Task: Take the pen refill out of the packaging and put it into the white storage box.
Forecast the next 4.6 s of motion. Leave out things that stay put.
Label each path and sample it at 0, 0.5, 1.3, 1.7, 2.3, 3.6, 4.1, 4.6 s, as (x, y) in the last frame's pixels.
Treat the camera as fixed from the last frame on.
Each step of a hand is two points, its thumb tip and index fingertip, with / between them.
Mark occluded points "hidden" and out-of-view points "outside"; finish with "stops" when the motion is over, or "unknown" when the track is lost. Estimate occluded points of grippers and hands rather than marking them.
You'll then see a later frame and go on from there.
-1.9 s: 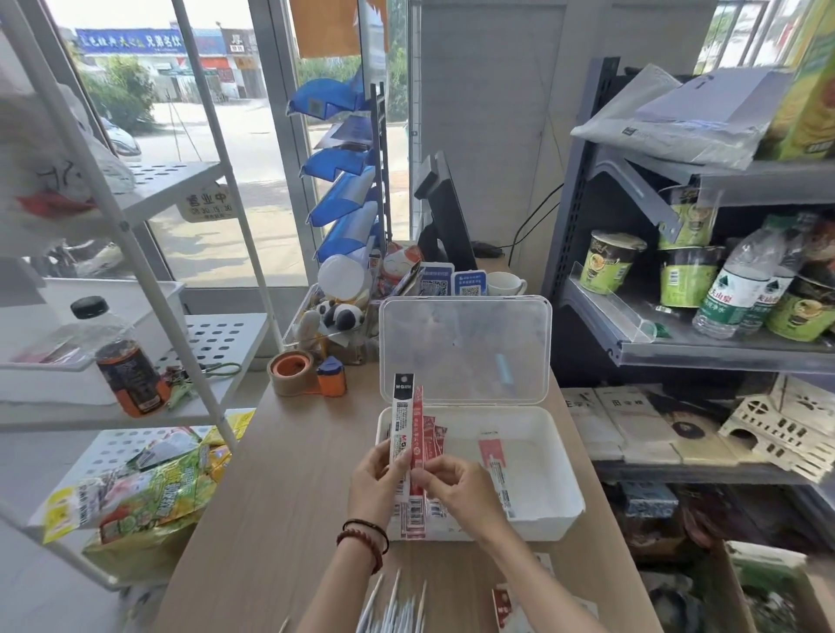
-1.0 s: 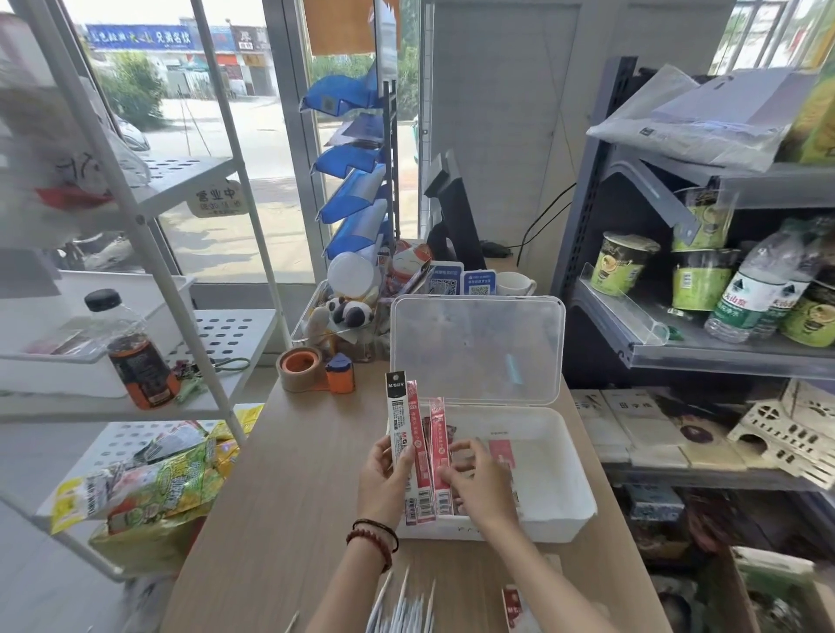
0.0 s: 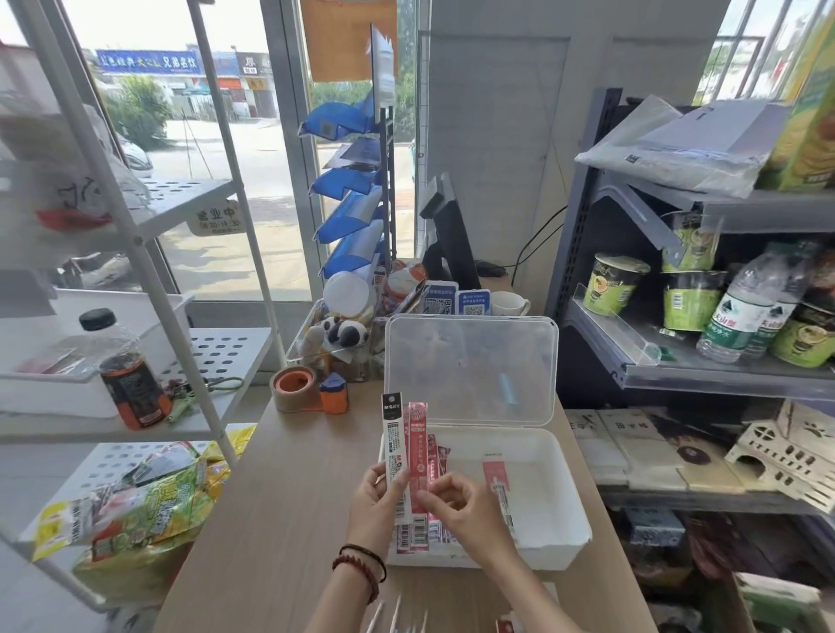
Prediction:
black-topped white refill packet: (397, 467) (397, 466) (402, 461) (413, 464) (380, 458) (425, 468) (399, 482) (403, 481)
red refill packet: (419, 470) (442, 471) (431, 484) hidden hidden hidden hidden hidden
red refill packet: hidden (409, 464) (415, 464) (432, 465) (427, 490) (434, 485) stops
left hand: (408, 472)/(408, 465) (409, 473)/(405, 462) (412, 475)/(409, 458) (420, 482)/(415, 466) (389, 477)/(379, 473) (372, 483)/(370, 479) (356, 496)/(355, 487) (403, 548)/(401, 541)
right hand: (414, 495)/(424, 498) (437, 475)/(449, 462) (447, 469)/(443, 476) (429, 483)/(436, 469) (429, 478)/(434, 455) (427, 472)/(432, 452) (399, 496)/(397, 472) (464, 527)/(468, 516)

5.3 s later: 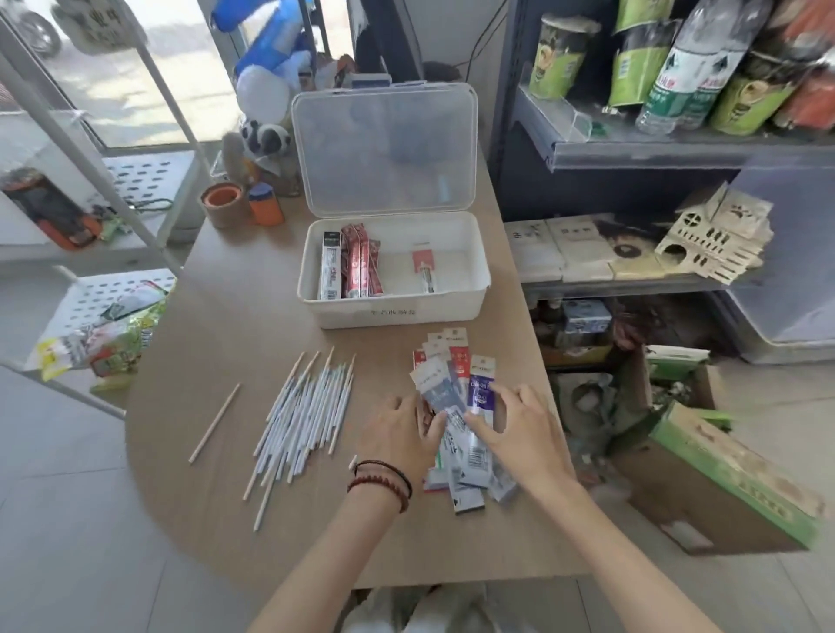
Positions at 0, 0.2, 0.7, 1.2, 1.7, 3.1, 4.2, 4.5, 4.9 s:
dark purple refill packet: (480, 415) (483, 419) (484, 426) (494, 420) (470, 388) (439, 278) (459, 270) hidden hidden
red and white refill packet: (459, 364) (459, 364) (467, 354) (477, 355) (444, 349) (391, 227) (393, 227) (401, 226) (401, 226)
gray-blue refill packet: (450, 411) (453, 412) (453, 424) (467, 413) (437, 399) (387, 253) (390, 257) stops
black-labeled white refill packet: (461, 470) (459, 466) (450, 455) (458, 443) (424, 417) (370, 260) (372, 259) stops
red-topped refill packet: (423, 392) (429, 397) (438, 391) (447, 384) (410, 365) (351, 240) stops
left hand: (445, 408)/(428, 401) (462, 422)/(430, 393) (478, 425)/(430, 395) (486, 414)/(458, 397) (449, 398)/(450, 381) (393, 243)/(386, 234) (393, 244)/(384, 237) (393, 245)/(386, 238) (400, 245)/(388, 235)
right hand: (467, 407)/(491, 378) (467, 415)/(489, 377) (469, 419)/(491, 392) (485, 413)/(492, 400) (464, 383)/(470, 374) (449, 269)/(439, 258) (456, 277)/(450, 273) (411, 229)/(413, 237) (403, 240)/(412, 233)

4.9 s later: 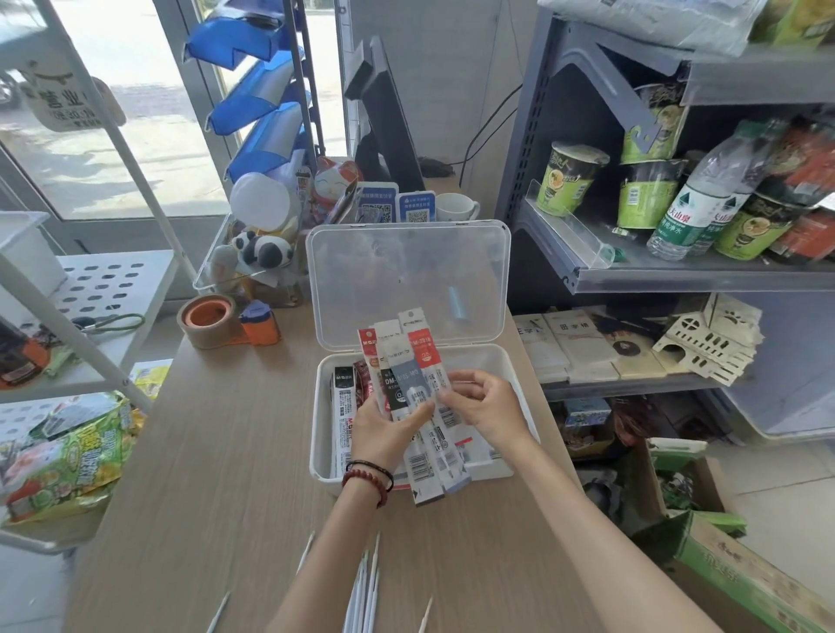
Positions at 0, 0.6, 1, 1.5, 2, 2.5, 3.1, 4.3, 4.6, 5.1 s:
red and white refill packet: (434, 376) (464, 413) (466, 418) (468, 411) (469, 405) (471, 398) hidden hidden hidden hidden
lavender refill packet: hidden (418, 377) (419, 377) (424, 381) (459, 398) (454, 417) hidden hidden hidden hidden
gray-blue refill packet: (423, 409) (414, 408) (415, 410) (416, 408) (414, 407) (420, 407) (435, 404) (476, 409) (475, 414) (487, 412)
left hand: (435, 403)/(420, 386) (428, 401)/(411, 383) (429, 401)/(411, 380) (420, 396)/(416, 385) (417, 392)/(411, 384) (424, 398)/(413, 389) (435, 402)/(420, 391) stops
right hand: (436, 392)/(443, 377) (471, 421)/(463, 396) (480, 426)/(474, 410) (427, 393)/(430, 383) (468, 401)/(470, 387) (464, 420)/(460, 409) (433, 411)/(438, 394) (487, 419)/(477, 402) (478, 424)/(482, 426) (487, 412)/(475, 407)

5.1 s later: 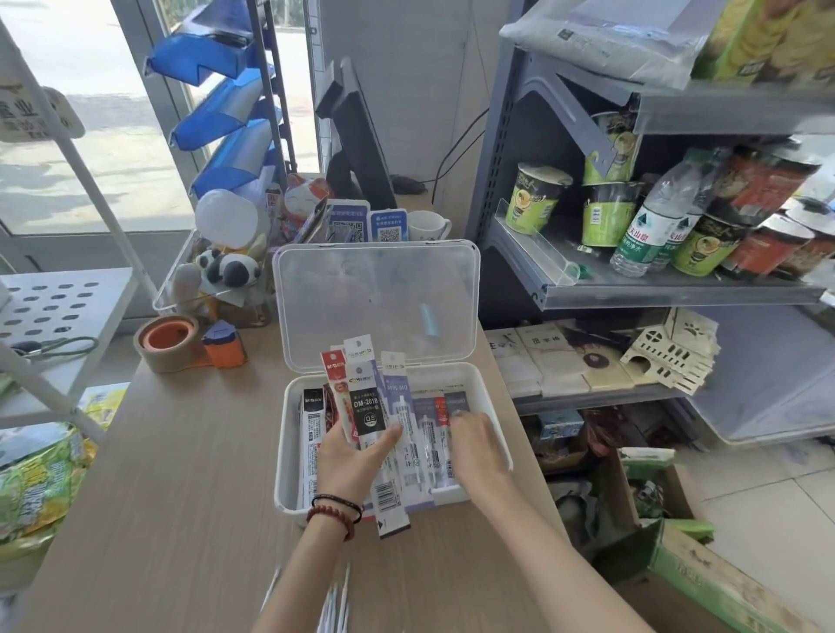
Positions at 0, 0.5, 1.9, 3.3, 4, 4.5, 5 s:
gray-blue refill packet: (459, 431) (459, 411) hidden hidden hidden hidden hidden
lavender refill packet: (403, 424) (413, 416) (439, 443) hidden hidden hidden hidden
lavender refill packet: hidden (383, 391) (385, 404) (422, 437) (416, 442) stops
red and white refill packet: hidden hidden hidden (383, 415) (390, 424) (429, 390) (431, 429)
red-topped refill packet: (344, 411) (347, 409) (344, 408) (354, 376) (348, 374) (356, 375) (359, 376)
left hand: (402, 425)/(387, 414) (406, 423)/(391, 413) (402, 423)/(389, 413) (397, 416)/(387, 412) (394, 411)/(377, 400) (394, 416)/(385, 414) (396, 417)/(388, 418)
right hand: (459, 430)/(448, 425) (412, 428)/(415, 400) (413, 417)/(410, 414) (420, 452)/(420, 419) (394, 434)/(397, 429) (437, 397)/(434, 404) (448, 421)/(437, 409)

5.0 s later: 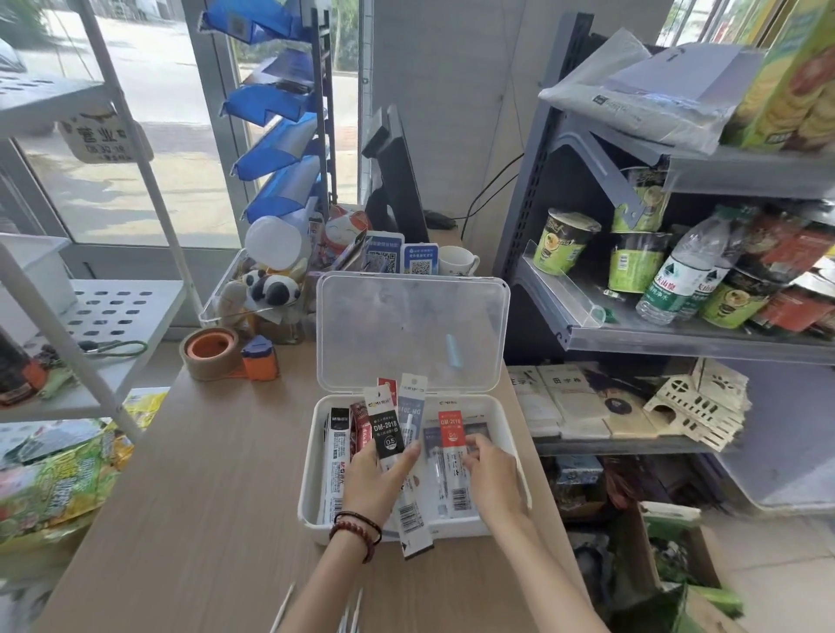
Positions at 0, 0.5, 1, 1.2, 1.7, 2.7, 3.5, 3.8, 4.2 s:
gray-blue refill packet: (410, 431) (403, 430) (410, 430) (423, 433) (443, 422) (468, 466) (480, 465) stops
black-labeled white refill packet: (395, 469) (392, 466) (392, 465) (396, 464) (395, 464) (393, 462) (407, 451) (440, 439) (454, 466)
red-topped refill packet: (388, 399) (376, 398) hidden hidden hidden hidden (383, 436) stops
left hand: (420, 442)/(411, 443) (415, 437)/(400, 427) (411, 435)/(407, 436) (418, 436)/(412, 436) (415, 435)/(413, 440) (395, 436)/(412, 435) (412, 436)/(410, 440) (395, 430)/(409, 426) (397, 431)/(411, 421)
right hand: (468, 452)/(458, 439) (461, 449)/(452, 446) (448, 443)/(442, 441) (422, 454)/(423, 459) (450, 435)/(447, 429) (465, 456)/(459, 440) (400, 469)/(413, 437) (443, 450)/(444, 416) (470, 471)/(459, 444)

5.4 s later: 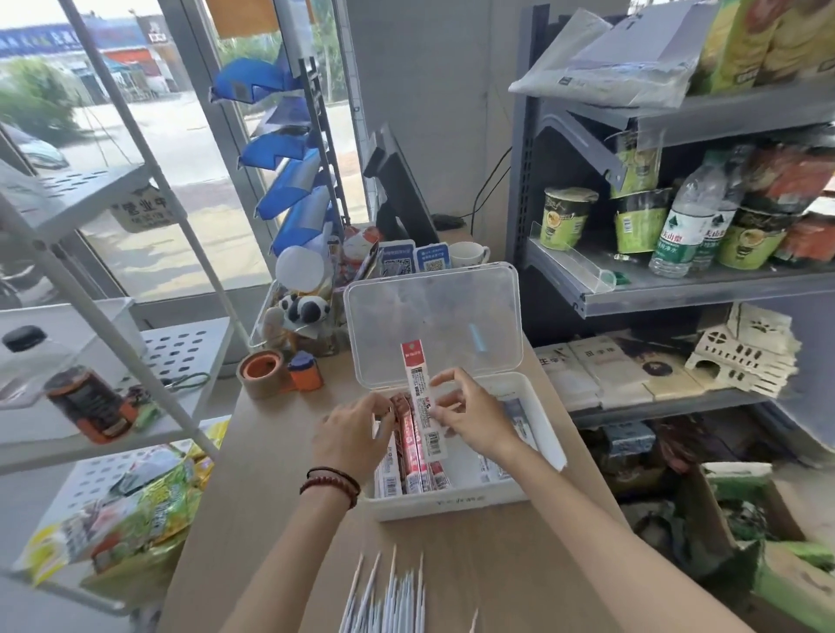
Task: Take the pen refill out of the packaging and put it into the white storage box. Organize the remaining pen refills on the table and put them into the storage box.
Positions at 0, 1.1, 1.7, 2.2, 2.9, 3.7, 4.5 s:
red-topped refill packet: (424, 411) (384, 452) stops
bunch of white pen refills: (389, 603) (389, 603) (389, 603) (389, 603) (389, 603) outside outside
single white pen refill: (474, 621) (474, 621) (474, 621) (474, 621) outside hidden hidden
left hand: (392, 409)/(391, 406) (294, 540)/(296, 537) (295, 572)/(297, 569) (280, 592)/(280, 578) outside/(272, 624) outside/(355, 603) outside
right hand: (432, 409)/(433, 389) (381, 467)/(381, 430) (380, 479)/(374, 447) (380, 539)/(378, 516) outside/(426, 614) (448, 625)/(448, 587) (400, 629)/(405, 522)

